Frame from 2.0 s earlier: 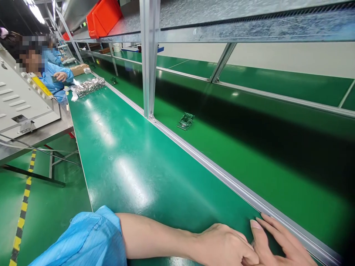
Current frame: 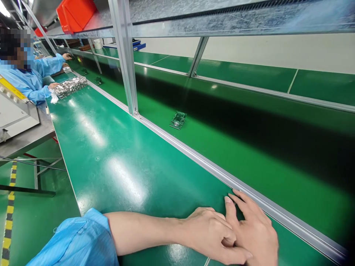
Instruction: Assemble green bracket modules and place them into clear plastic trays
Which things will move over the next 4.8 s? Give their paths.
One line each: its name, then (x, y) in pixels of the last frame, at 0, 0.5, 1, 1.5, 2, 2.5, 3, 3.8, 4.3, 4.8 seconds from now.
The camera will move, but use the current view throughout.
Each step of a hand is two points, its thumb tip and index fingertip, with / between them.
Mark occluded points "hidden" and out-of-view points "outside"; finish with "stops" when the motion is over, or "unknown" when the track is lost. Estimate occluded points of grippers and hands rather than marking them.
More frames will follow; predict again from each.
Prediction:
left hand: (243, 258)/(217, 242) (243, 251)/(222, 247) (237, 241)/(246, 243) (240, 254)/(250, 264) outside outside outside outside outside outside
right hand: (225, 199)/(223, 195) (222, 199)/(220, 194) (223, 205)/(221, 192) (221, 199)/(222, 191) (222, 198)/(222, 191) (219, 197)/(218, 191) stops

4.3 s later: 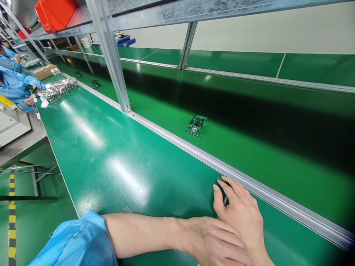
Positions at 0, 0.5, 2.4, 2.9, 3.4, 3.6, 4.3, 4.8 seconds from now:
green bracket module: (197, 125) (197, 125) hidden hidden outside outside outside hidden

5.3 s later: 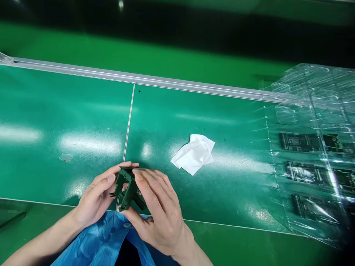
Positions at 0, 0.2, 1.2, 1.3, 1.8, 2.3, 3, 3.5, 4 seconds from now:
green bracket module: (128, 191) (129, 183) (124, 186) (124, 186) (127, 183) (127, 183) (127, 176) (128, 179) (128, 185)
left hand: (115, 172)/(129, 162) (108, 176)/(120, 162) (103, 180)/(112, 167) (103, 180)/(112, 168) (115, 199)/(117, 161) (118, 199)/(121, 161) (121, 186)/(123, 162) (119, 190)/(114, 155) (119, 194)/(122, 154)
right hand: (124, 202)/(132, 171) (131, 197)/(139, 165) (123, 204)/(133, 168) (122, 204)/(133, 167) (129, 195)/(134, 162) (130, 196)/(133, 162) (131, 196)/(136, 162) (137, 196)/(143, 158) (143, 197)/(135, 200)

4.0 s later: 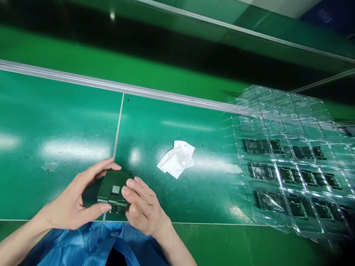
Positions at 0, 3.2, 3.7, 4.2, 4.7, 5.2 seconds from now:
green bracket module: hidden hidden hidden (52, 153) (122, 180) (119, 184)
right hand: (130, 202)/(122, 204) (135, 117)/(128, 102) (134, 116)/(145, 126) (119, 138)/(118, 123) (119, 191)/(132, 165) (120, 199)/(129, 171)

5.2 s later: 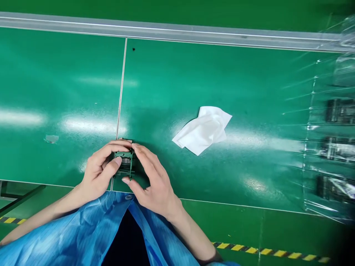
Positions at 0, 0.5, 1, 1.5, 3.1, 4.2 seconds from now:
green bracket module: (124, 160) (122, 172) (126, 171) (122, 169) (128, 176) hidden
left hand: (121, 157)/(131, 151) (105, 151)/(129, 143) (104, 154)/(124, 145) (92, 161)/(107, 145) (116, 192)/(114, 145) unknown
right hand: (128, 175)/(135, 146) (118, 187)/(127, 165) (119, 187)/(131, 159) (123, 183)/(133, 150) (132, 182)/(136, 156) unknown

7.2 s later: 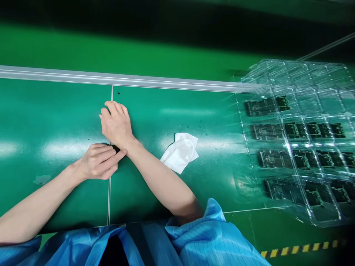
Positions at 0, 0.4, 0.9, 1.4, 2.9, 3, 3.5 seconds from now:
left hand: (114, 155)/(130, 150) (114, 152)/(128, 146) (112, 151)/(124, 149) (112, 149)/(124, 145) (79, 114)/(67, 93) (78, 114)/(67, 93) (76, 119)/(60, 95)
right hand: (103, 113)/(101, 113) (102, 114)/(100, 113) (102, 113)/(100, 113) (102, 114)/(100, 113) (89, 111)/(83, 101) (88, 111)/(81, 101) (82, 114)/(69, 97)

